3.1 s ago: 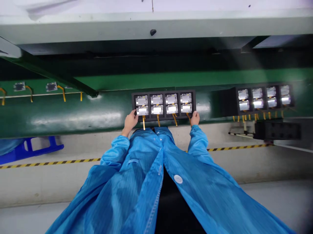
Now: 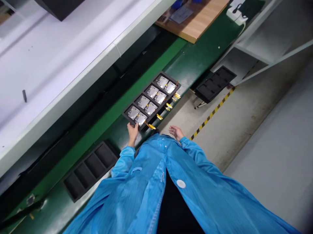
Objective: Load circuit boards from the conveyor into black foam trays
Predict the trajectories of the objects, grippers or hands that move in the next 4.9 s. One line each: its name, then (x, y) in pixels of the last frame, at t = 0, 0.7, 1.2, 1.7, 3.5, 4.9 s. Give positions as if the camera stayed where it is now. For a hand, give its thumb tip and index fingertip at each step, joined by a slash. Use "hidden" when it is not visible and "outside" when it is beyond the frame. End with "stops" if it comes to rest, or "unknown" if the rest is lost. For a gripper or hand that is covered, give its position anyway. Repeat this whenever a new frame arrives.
black four-slot foam tray: (91, 170) (91, 170) (91, 170) (91, 173) (101, 170) (96, 172)
circuit board with orange ribbon: (31, 200) (31, 200) (31, 200) (31, 200) (42, 186) (92, 169)
left hand: (137, 123)/(131, 122) (140, 124)/(136, 124) (138, 152)/(137, 145) (84, 196)/(80, 199) (39, 186)/(39, 187) (90, 172)/(91, 169)
right hand: (171, 127)/(171, 126) (168, 137)/(169, 136) (137, 147)/(138, 146) unknown

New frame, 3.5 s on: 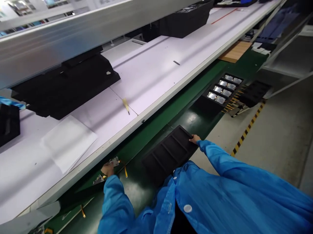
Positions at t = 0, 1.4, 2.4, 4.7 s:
circuit board with orange ribbon: (114, 162) (184, 138) (181, 134) (181, 134)
left hand: (112, 161)/(111, 163) (183, 140)/(179, 140) (181, 149)/(180, 149) unknown
right hand: (186, 134)/(188, 133) (187, 138)/(188, 141) (186, 140)/(185, 141) (184, 151)/(182, 150)

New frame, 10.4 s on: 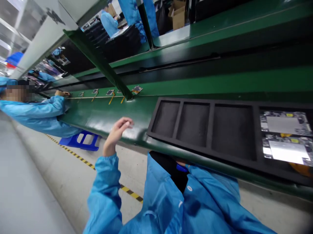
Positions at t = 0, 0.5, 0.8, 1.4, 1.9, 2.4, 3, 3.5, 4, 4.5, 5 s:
circuit board with orange ribbon: (137, 90) (139, 87) (148, 84) (190, 71) (207, 98) (212, 113) (210, 116) (221, 112) (237, 115) (231, 110) (230, 114)
left hand: (131, 123)/(133, 123) (144, 89)/(141, 85) unknown

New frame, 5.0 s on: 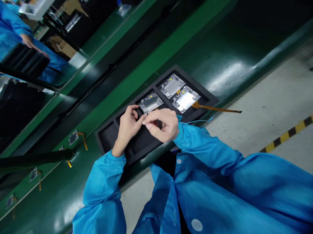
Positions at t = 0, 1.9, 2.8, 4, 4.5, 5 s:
circuit board with orange ribbon: (73, 137) hidden (125, 103) (133, 112) (159, 118) (160, 121)
right hand: (143, 125)/(139, 126) (143, 116)/(145, 120) (142, 116)/(143, 119) (143, 113)/(149, 110) (178, 119)/(177, 118) (178, 123)/(176, 123)

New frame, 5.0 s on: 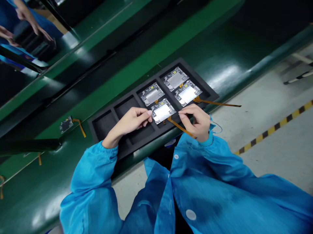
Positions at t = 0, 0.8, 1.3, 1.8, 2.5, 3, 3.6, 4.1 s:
circuit board with orange ribbon: (66, 125) (66, 125) (72, 119) (76, 117) (96, 109) (121, 110) (123, 114) (124, 119)
left hand: (156, 112)/(151, 122) (133, 103)/(133, 101) (79, 117)/(69, 125) unknown
right hand: (180, 114)/(177, 114) (177, 123)/(176, 122) (174, 123)/(176, 122) (177, 122)/(175, 122) (130, 123)/(128, 112) (139, 110)/(145, 102) (139, 111)/(141, 100) (141, 110)/(140, 107)

